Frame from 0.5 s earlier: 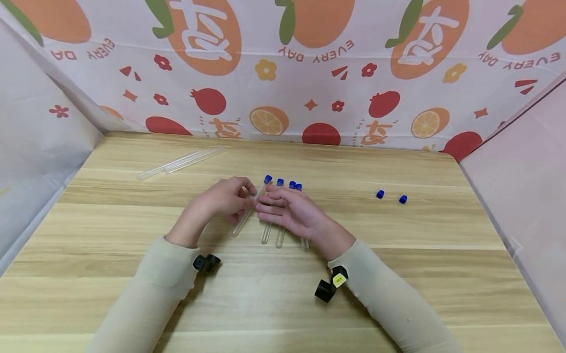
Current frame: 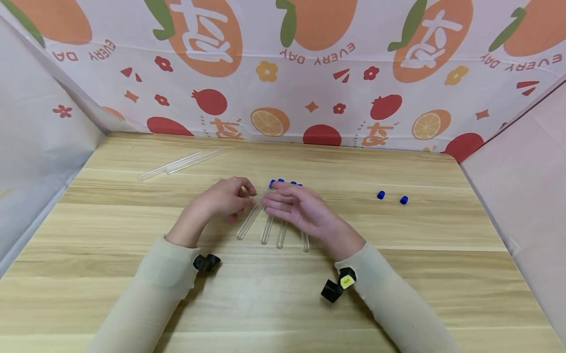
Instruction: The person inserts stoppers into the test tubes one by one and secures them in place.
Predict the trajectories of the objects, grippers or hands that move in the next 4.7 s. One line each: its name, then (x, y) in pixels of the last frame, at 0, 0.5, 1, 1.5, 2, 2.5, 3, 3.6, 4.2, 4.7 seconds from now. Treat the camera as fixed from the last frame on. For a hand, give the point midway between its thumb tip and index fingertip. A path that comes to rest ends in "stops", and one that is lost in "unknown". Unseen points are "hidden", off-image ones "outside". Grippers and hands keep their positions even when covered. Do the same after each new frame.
clear test tube: (195, 162) (195, 162) (195, 162) (195, 162) (199, 162) (198, 161) (204, 168) (221, 170) (260, 180) (276, 186)
blue stopper: (381, 195) (381, 195) (381, 195) (381, 195) (381, 195) (382, 196) (381, 194) (366, 179) (354, 161) (342, 172)
left hand: (239, 199) (227, 183) (188, 169) (180, 163) (181, 165) (181, 163) (187, 168) (207, 170) (246, 178) (263, 185)
right hand: (261, 186) (329, 155) (362, 170) (365, 192) (366, 198) (365, 198) (364, 196) (349, 180) (336, 160) (326, 164)

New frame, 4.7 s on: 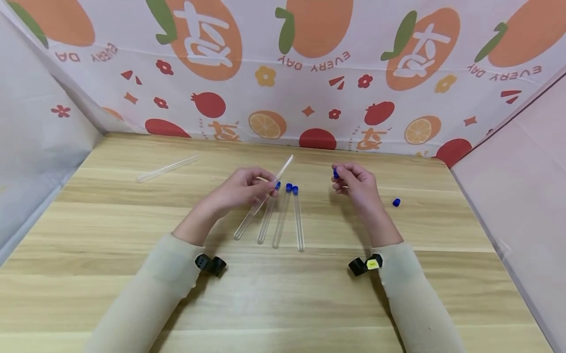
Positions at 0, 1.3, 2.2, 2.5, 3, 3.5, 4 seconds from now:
clear test tube: (272, 185) (294, 202) (300, 204) (297, 202) (296, 199) (294, 199) (293, 204)
blue stopper: (336, 173) (323, 174) (325, 174) (323, 176) (322, 172) (319, 172) (316, 176)
left hand: (260, 185) (280, 203) (287, 204) stops
right hand: (321, 166) (312, 169) (310, 173) (309, 172) (308, 169) (305, 172) (303, 177)

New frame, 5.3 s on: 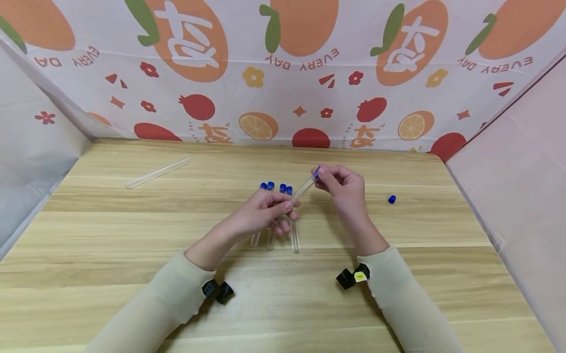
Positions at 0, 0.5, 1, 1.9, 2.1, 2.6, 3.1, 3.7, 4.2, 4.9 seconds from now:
clear test tube: (293, 200) (293, 199) (293, 202) (290, 196) (293, 196) (305, 210) (308, 216) (309, 220) (308, 220) (300, 221)
blue stopper: (317, 173) (317, 171) (318, 175) (304, 162) (301, 161) (305, 174) (305, 183) (303, 188) (302, 188) (295, 190)
left hand: (280, 207) (281, 207) (283, 210) (278, 197) (277, 194) (286, 204) (291, 210) (292, 213) (293, 213) (289, 208)
right hand: (303, 169) (304, 168) (306, 170) (293, 176) (288, 178) (292, 186) (293, 194) (294, 199) stops

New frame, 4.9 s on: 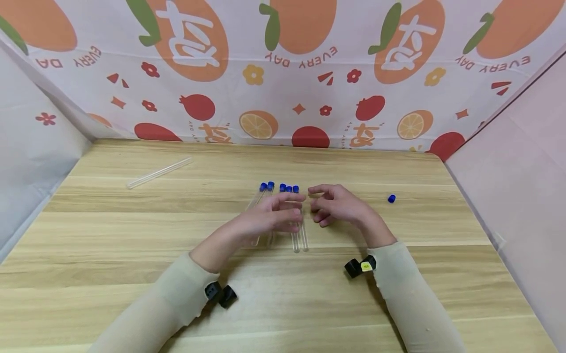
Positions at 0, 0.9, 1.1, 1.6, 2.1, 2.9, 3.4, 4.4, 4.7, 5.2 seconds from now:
clear test tube: (159, 174) (159, 174) (159, 174) (159, 174) (159, 174) (163, 162) (158, 178) (179, 161) (206, 161) (231, 174)
blue stopper: (391, 198) hidden hidden hidden hidden (387, 197) (387, 201) (352, 180) (339, 168) (324, 168)
left hand: (288, 205) (209, 150) (188, 146) (161, 152) (158, 163) (158, 163) (150, 178) (183, 162) (209, 164) (235, 177)
right hand: (295, 197) (321, 176) (330, 175) (350, 173) (364, 186) (370, 196) (370, 201) (337, 181) (325, 170) (313, 165)

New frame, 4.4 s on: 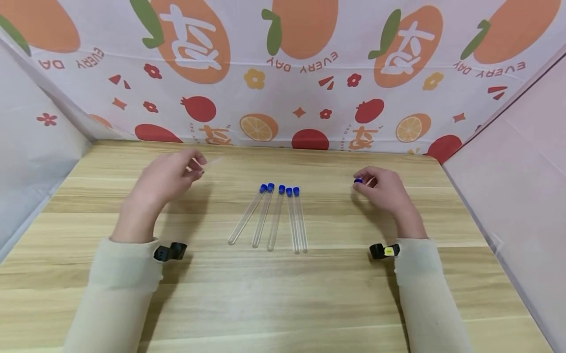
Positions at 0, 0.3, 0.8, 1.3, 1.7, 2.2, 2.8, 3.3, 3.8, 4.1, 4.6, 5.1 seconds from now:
clear test tube: (194, 172) (223, 171) (249, 182) (271, 190) (281, 193) (284, 198) (288, 200) (297, 202) (294, 205) (296, 210) (294, 207) (297, 213)
blue stopper: (358, 180) (347, 171) (334, 171) (320, 173) (312, 178) (310, 180) (313, 179) (319, 171) (316, 172) (315, 173) (310, 172) (313, 177)
left hand: (187, 170) (215, 171) (243, 183) (261, 193) (266, 198) (270, 204) (275, 202) (286, 210) stops
right hand: (341, 181) (329, 172) (319, 167) (308, 169) (299, 174) (297, 175) (294, 178) (304, 165) (302, 168) (301, 170) (297, 170) (297, 177)

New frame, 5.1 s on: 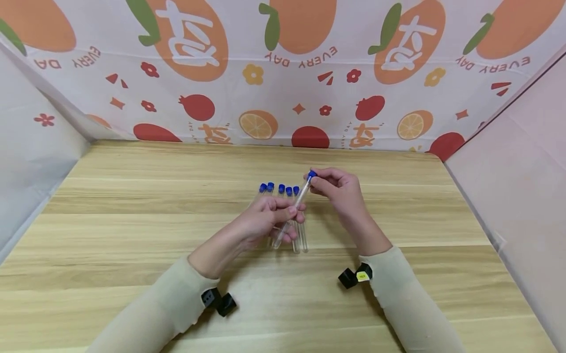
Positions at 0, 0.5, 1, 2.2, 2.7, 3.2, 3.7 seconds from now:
clear test tube: (294, 211) (293, 209) (292, 212) (299, 202) (299, 192) (310, 209) (312, 213)
blue stopper: (312, 175) (314, 174) (309, 178) (318, 168) (304, 159) (305, 174) (303, 183)
left hand: (288, 210) (288, 209) (287, 211) (288, 206) (284, 195) (291, 207) (294, 211)
right hand: (296, 175) (299, 171) (295, 175) (301, 166) (294, 172) (296, 186) (296, 196)

